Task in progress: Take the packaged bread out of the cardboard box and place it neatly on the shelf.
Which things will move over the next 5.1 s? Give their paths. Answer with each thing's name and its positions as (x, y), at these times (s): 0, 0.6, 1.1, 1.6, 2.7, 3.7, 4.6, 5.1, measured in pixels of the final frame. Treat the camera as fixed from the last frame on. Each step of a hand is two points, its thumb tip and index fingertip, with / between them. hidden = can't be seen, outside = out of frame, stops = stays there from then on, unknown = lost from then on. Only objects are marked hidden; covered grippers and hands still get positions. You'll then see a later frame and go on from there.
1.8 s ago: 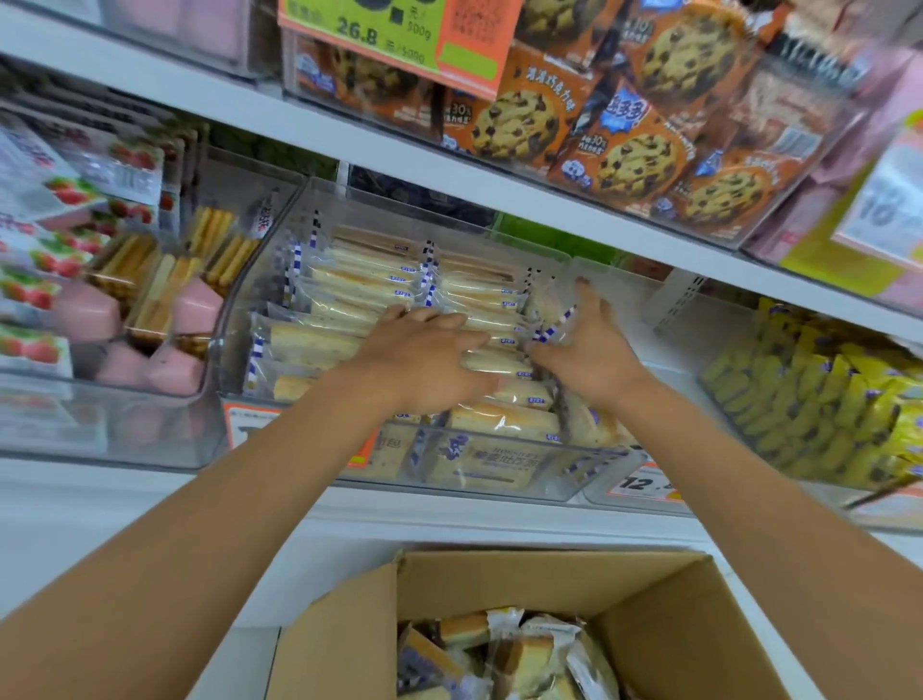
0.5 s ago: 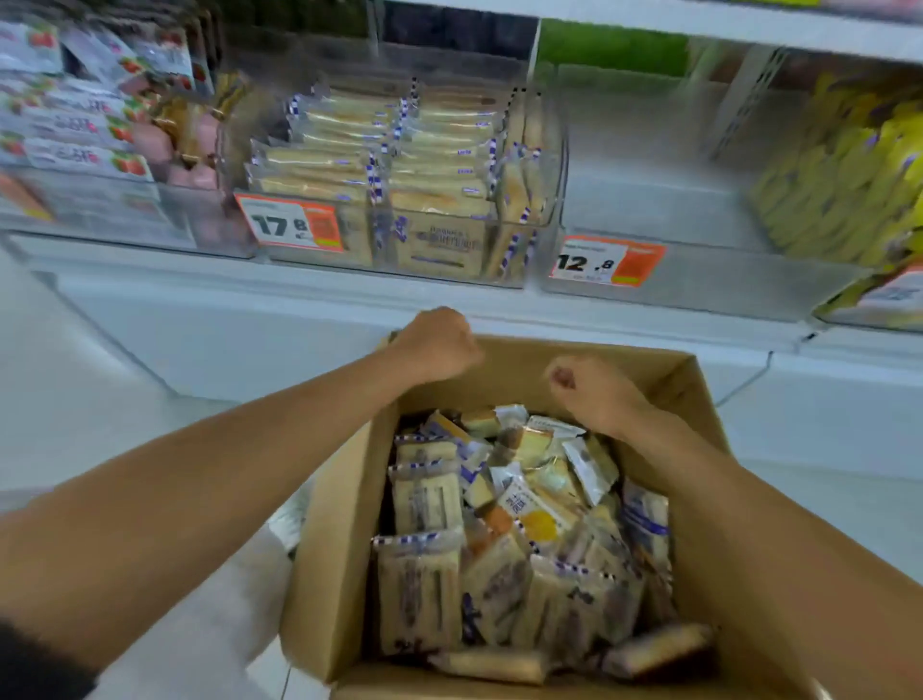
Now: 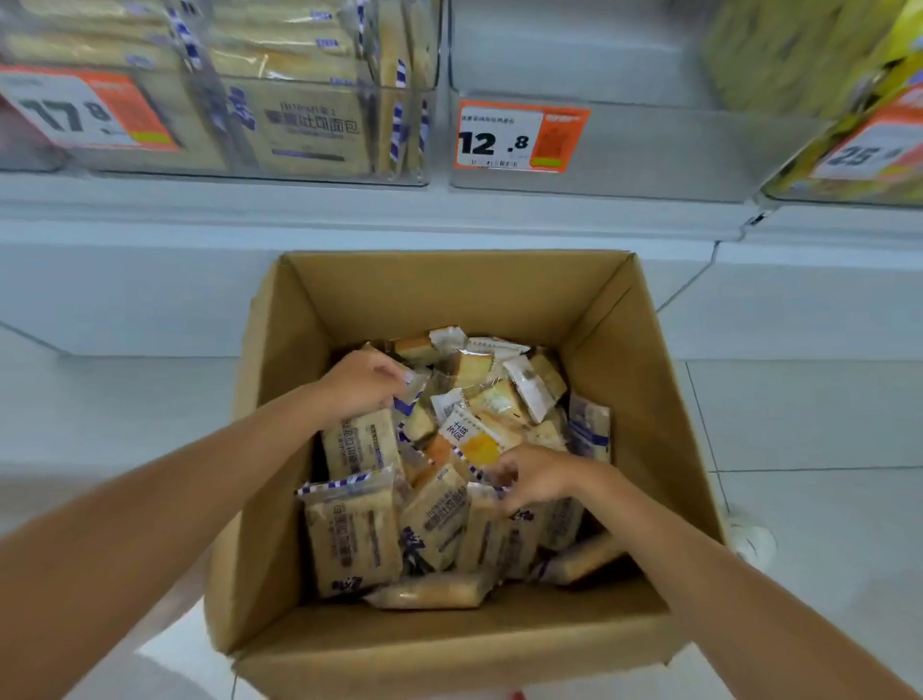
toast bread packet with blue-striped edges: (500, 531) (445, 378) (376, 364) (364, 326) hidden hidden hidden hidden
toast bread packet with blue-striped edges: (437, 515) (437, 515) (437, 515) (484, 350) outside outside outside outside
left hand: (401, 385)/(408, 385) (440, 369)/(442, 348) (373, 367)/(380, 348) (372, 331)/(376, 307) outside outside (266, 193)/(248, 190) (296, 317)/(300, 306)
right hand: (496, 511)/(489, 487) (472, 374)/(472, 340) (466, 466)/(474, 434) (508, 341)/(503, 332) outside outside (336, 184)/(330, 181) (378, 417)/(377, 389)

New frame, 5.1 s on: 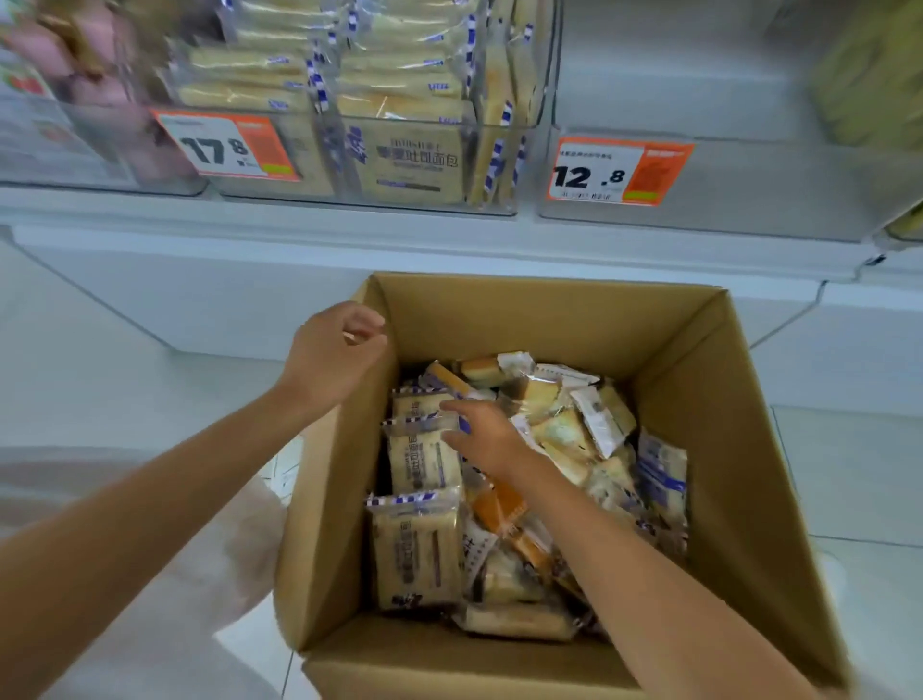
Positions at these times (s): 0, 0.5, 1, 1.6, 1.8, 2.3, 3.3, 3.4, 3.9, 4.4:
toast bread packet with blue-striped edges: (423, 459) (443, 332) (392, 363) (360, 298) hidden hidden hidden hidden hidden hidden
toast bread packet with blue-striped edges: (418, 548) (418, 548) (415, 550) (465, 279) (393, 248) outside outside outside outside outside
left hand: (382, 334)/(387, 324) (414, 340)/(387, 307) (383, 385)/(388, 366) (382, 278)/(394, 281) (387, 258)/(388, 242) outside outside outside outside outside
right hand: (445, 436)/(445, 407) (469, 337)/(473, 323) (424, 521)/(429, 484) (498, 291)/(508, 265) (415, 248)/(454, 232) outside/(311, 3) outside outside outside outside

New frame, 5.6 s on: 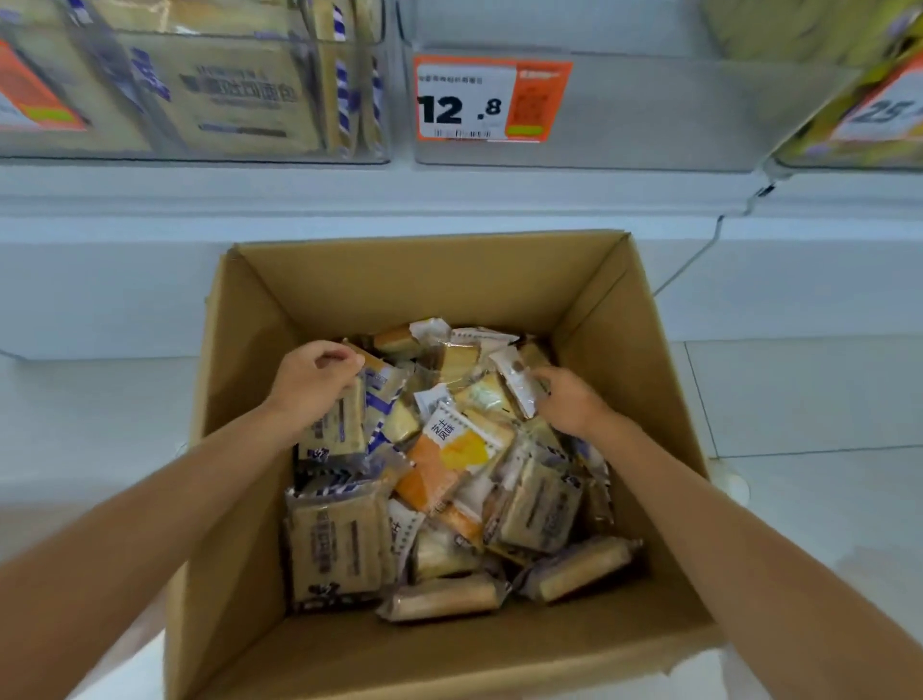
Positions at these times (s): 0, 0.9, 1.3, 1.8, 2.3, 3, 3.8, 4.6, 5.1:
toast bread packet with blue-striped edges: (541, 505) (423, 348) (373, 347) (185, 312) (237, 321) hidden hidden hidden hidden
toast bread packet with blue-striped edges: (335, 426) (335, 426) (335, 426) (327, 419) (412, 360) (51, 99) outside outside outside
left hand: (359, 355)/(358, 355) (430, 380)/(434, 364) (336, 321)/(300, 302) (143, 304)/(167, 294) (192, 312)/(203, 302) outside outside outside (231, 271)/(205, 263)
right hand: (534, 397)/(525, 377) (461, 379)/(475, 330) (408, 329)/(407, 320) (330, 393)/(343, 349) (439, 366)/(434, 350) (45, 115)/(128, 89) outside outside (344, 264)/(334, 255)

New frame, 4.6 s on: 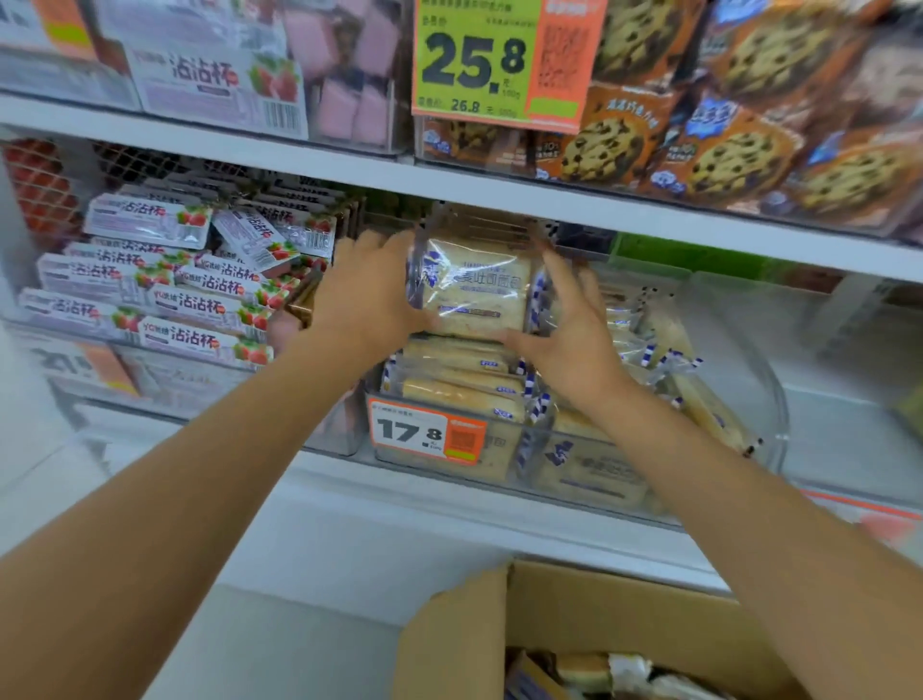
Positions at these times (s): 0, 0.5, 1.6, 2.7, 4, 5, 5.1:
toast bread packet with blue-striped edges: outside outside outside (541, 657) hidden hidden hidden
toast bread packet with blue-striped edges: outside outside outside outside (532, 352) (462, 297) (467, 303)
left hand: (443, 321)/(409, 247) (577, 627)/(551, 610) outside/(615, 671) (520, 643)/(523, 634) (508, 344)/(446, 334) (442, 342)/(408, 224) (436, 346)/(407, 233)
right hand: (498, 329)/(540, 245) (660, 630)/(653, 618) outside/(693, 685) outside (547, 352)/(568, 350) (462, 332)/(508, 247) (476, 329)/(518, 250)

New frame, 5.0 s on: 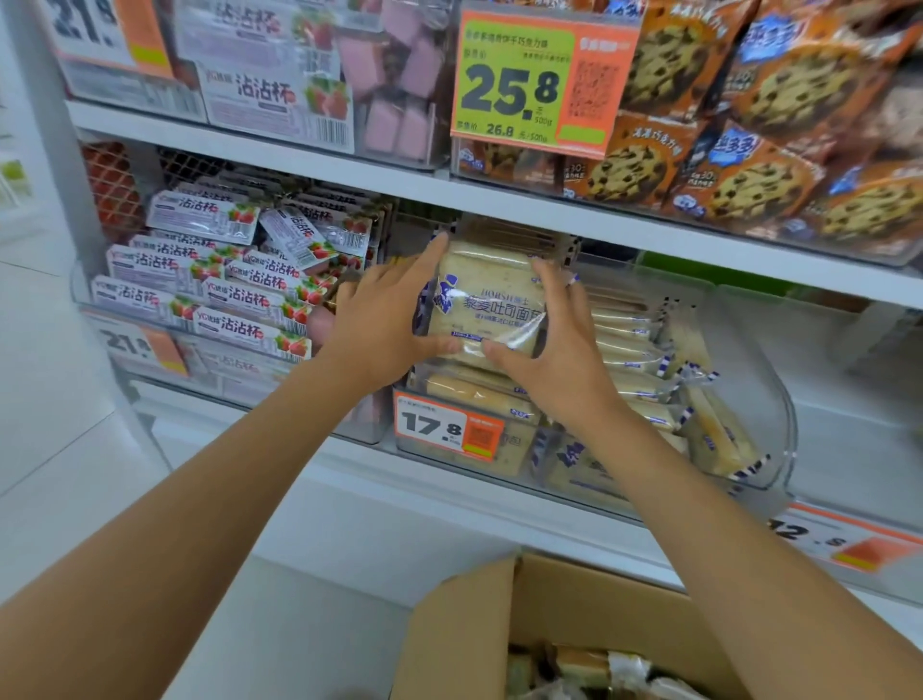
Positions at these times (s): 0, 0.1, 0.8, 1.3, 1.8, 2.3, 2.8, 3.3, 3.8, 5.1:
toast bread packet with blue-striped edges: (487, 303) (492, 310) (498, 330) stops
toast bread packet with blue-striped edges: outside outside outside outside outside (662, 680) (663, 642) (508, 609) (521, 616) hidden
toast bread packet with blue-striped edges: hidden hidden outside outside outside outside outside outside outside (665, 289)
left hand: (466, 344)/(441, 231) (460, 347)/(439, 240) (547, 524)/(521, 534) (525, 681)/(513, 691) outside/(625, 695) outside/(667, 687) (633, 616)/(630, 634) (501, 646)/(491, 603) (514, 654)/(507, 608) (539, 338)/(535, 269)
right hand: (486, 336)/(534, 257) (499, 335)/(544, 261) (601, 513)/(591, 466) outside outside outside/(726, 670) outside/(752, 685) outside outside (651, 285)/(689, 299)

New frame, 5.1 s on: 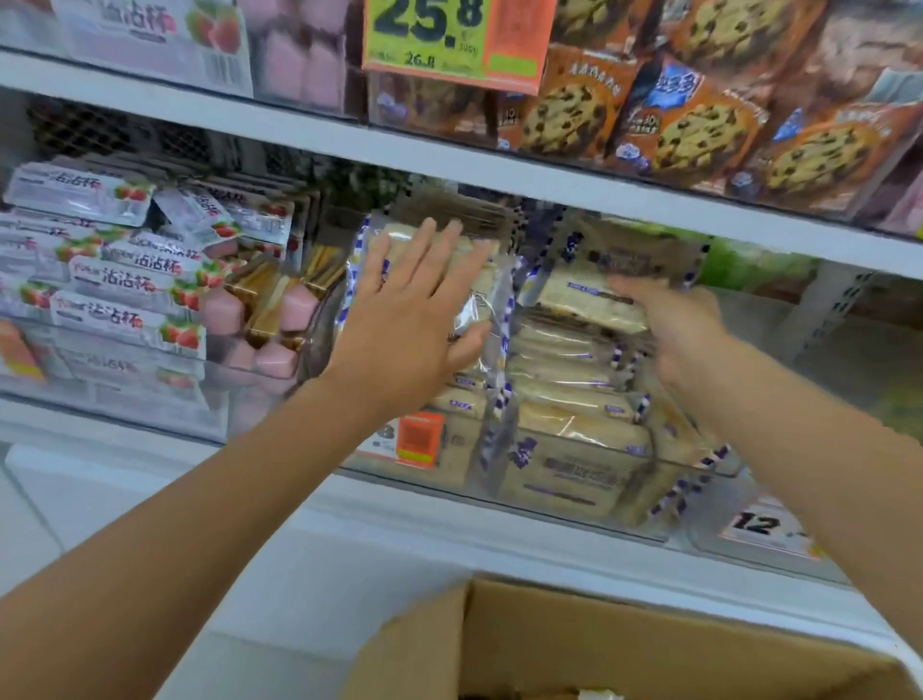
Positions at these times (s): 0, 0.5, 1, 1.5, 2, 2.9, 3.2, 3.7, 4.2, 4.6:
toast bread packet with blue-striped edges: (613, 274) (575, 256) (567, 262) (560, 262) (558, 268) (576, 263) (576, 263) hidden hidden hidden
left hand: (482, 322)/(475, 248) (483, 322)/(476, 249) (482, 320)/(475, 247) (482, 323)/(472, 251) (480, 322)/(473, 249) (505, 343)/(473, 294) (604, 662)/(576, 648) outside outside outside
right hand: (598, 269)/(637, 289) (556, 262)/(626, 248) (551, 284)/(596, 224) (545, 302)/(563, 220) (540, 301)/(545, 244) (610, 343)/(594, 338) (677, 657)/(657, 630) outside outside outside

